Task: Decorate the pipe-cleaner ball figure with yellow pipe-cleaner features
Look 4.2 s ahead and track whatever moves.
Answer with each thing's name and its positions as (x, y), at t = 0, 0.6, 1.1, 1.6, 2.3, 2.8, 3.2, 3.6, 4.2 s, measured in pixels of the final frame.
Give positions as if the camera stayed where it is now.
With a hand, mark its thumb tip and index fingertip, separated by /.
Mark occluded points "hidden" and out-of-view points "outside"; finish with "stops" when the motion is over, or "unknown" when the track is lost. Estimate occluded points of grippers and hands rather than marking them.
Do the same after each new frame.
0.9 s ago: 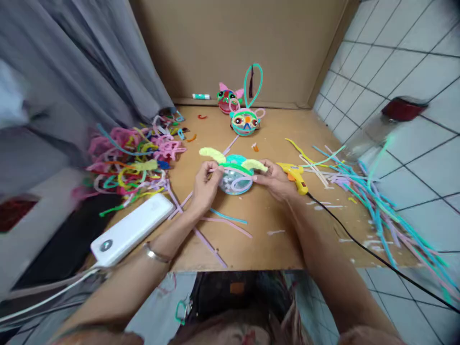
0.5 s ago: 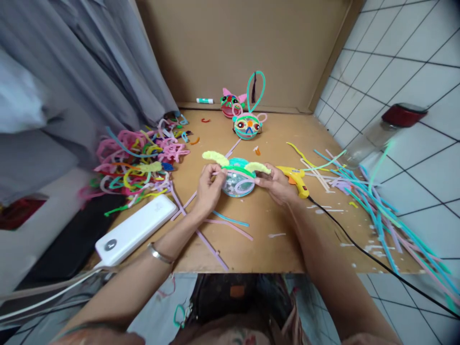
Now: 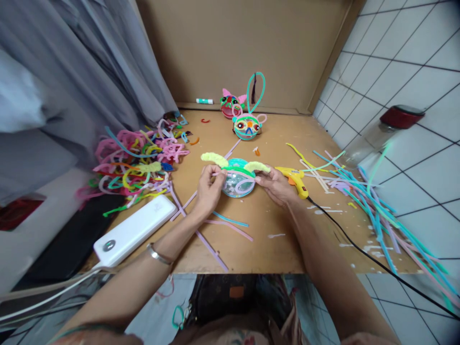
left hand: (224, 171)/(221, 177) (225, 171)/(220, 177) (229, 173)/(224, 179) (242, 181)/(232, 177) (238, 178)/(232, 175) (233, 177)/(230, 175) (232, 175)/(230, 169) (236, 182)/(232, 171) (231, 183)/(236, 168)
right hand: (253, 180)/(255, 171) (252, 180)/(254, 169) (270, 164)/(267, 159) (244, 183)/(247, 165) (248, 179)/(246, 167) (246, 180)/(246, 167) (246, 179)/(247, 166) (245, 180)/(247, 166) (241, 181)/(239, 164)

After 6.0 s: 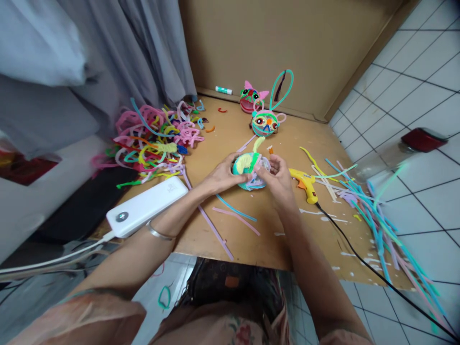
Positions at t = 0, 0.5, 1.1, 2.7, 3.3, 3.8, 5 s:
teal pipe-cleaner ball figure with yellow ears: (250, 171) (251, 170) (250, 169) (247, 167) (239, 160) (235, 155) (242, 164)
yellow hot glue gun: (305, 183) (305, 183) (305, 183) (305, 183) (305, 183) hidden (285, 168)
left hand: (251, 178)/(245, 156) (254, 176)/(247, 156) (255, 171)/(245, 156) (251, 163)/(250, 156) (242, 153)/(239, 147) (232, 144)/(231, 144) (242, 150)/(246, 154)
right hand: (255, 166)/(269, 156) (252, 170)/(265, 157) (250, 170)/(265, 156) (249, 176)/(261, 146) (254, 169)/(265, 150) unknown

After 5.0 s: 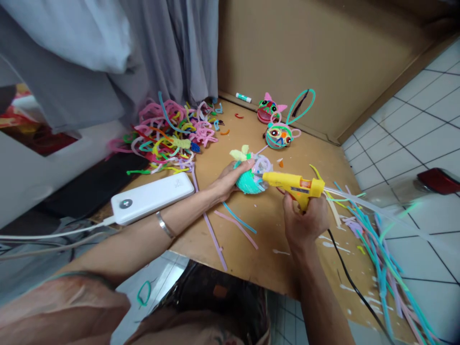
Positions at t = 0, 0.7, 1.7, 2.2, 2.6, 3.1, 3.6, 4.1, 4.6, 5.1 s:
teal pipe-cleaner ball figure with yellow ears: (252, 173) (252, 175) (254, 174) (252, 173) (251, 171) (248, 167) (248, 168) (246, 165) (248, 167) (253, 171)
yellow hot glue gun: (296, 186) (292, 187) (319, 182) (308, 193) (312, 188) (299, 189) (290, 187) (290, 179) (303, 199) (302, 200)
left hand: (256, 160)/(258, 164) (258, 161)/(258, 166) (250, 154)/(258, 162) (251, 159)/(254, 162) (249, 157)/(252, 160) (245, 151)/(248, 154) (245, 152)/(252, 155) (240, 149)/(246, 152) (244, 150)/(248, 155) (250, 157)/(254, 159)
right hand: (290, 191)/(299, 190) (289, 194)/(302, 186) (309, 187)/(318, 192) (302, 197)/(308, 200) (306, 190)/(308, 194) (297, 192)/(306, 194) (290, 191)/(300, 191) (287, 185)/(296, 186) (300, 201)/(308, 206) (298, 212)/(303, 208)

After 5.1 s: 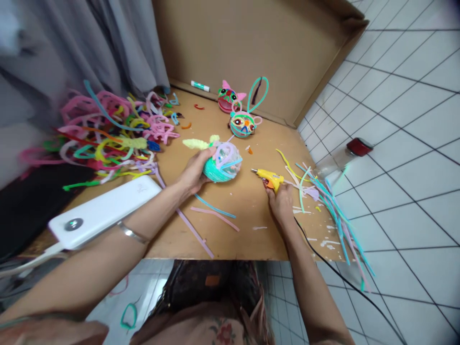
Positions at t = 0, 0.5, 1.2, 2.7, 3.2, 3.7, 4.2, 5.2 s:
teal pipe-cleaner ball figure with yellow ears: (222, 161) (226, 168) (231, 176) (238, 169) stops
left hand: (216, 147)/(222, 149) (230, 163)/(228, 155) (236, 183)/(230, 162) (228, 175)/(227, 176) (225, 176)/(223, 178) (224, 176)/(223, 178) (230, 175)/(222, 166) (231, 173)/(227, 159)
right hand: (269, 190)/(273, 186) (241, 154)/(247, 145) (231, 171)/(238, 155) (238, 162)/(254, 155) (237, 162)/(252, 154) stops

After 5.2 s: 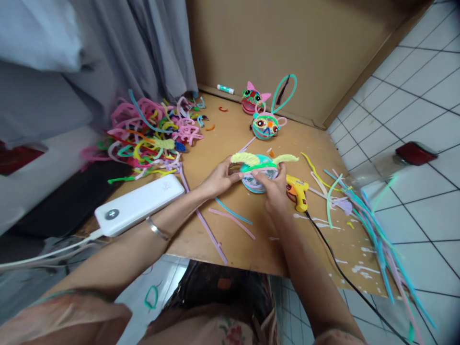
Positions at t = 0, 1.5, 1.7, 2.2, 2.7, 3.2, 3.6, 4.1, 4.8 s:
teal pipe-cleaner ball figure with yellow ears: (257, 173) (256, 173) (253, 168) (248, 156) (254, 168) (260, 179) (257, 183) stops
yellow hot glue gun: (298, 190) (298, 190) (298, 190) (289, 181) (311, 181) (318, 190) stops
left hand: (250, 177)/(247, 163) (251, 180)/(251, 164) (247, 173)/(245, 158) (240, 160)/(237, 151) (248, 171)/(245, 159) (248, 181)/(251, 171) (247, 183)/(251, 173) stops

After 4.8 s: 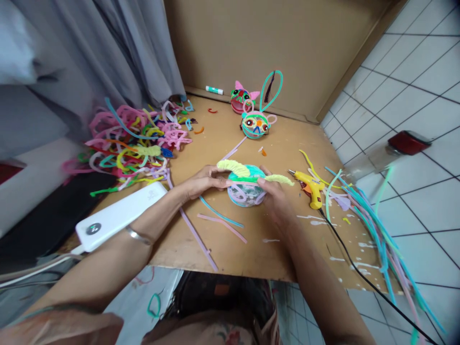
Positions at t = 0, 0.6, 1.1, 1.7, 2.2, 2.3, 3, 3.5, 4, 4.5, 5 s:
teal pipe-cleaner ball figure with yellow ears: (247, 185) (247, 185) (246, 183) (247, 184) (247, 184) (247, 183) (247, 182) (246, 182) (246, 179) (246, 180) (249, 175)
left hand: (233, 186)/(238, 176) (233, 186)/(238, 176) (233, 183)/(240, 173) (232, 183)/(241, 172) (233, 183)/(240, 174) (234, 183)/(240, 173) (235, 179)/(238, 177) (238, 178)/(236, 179) (237, 172)/(235, 176) stops
right hand: (257, 177)/(257, 164) (263, 172)/(256, 165) (253, 179)/(256, 164) (254, 179)/(257, 163) (252, 179)/(255, 166) (252, 179)/(256, 167) (261, 179)/(263, 171) (258, 178)/(262, 173) (262, 179)/(267, 171) stops

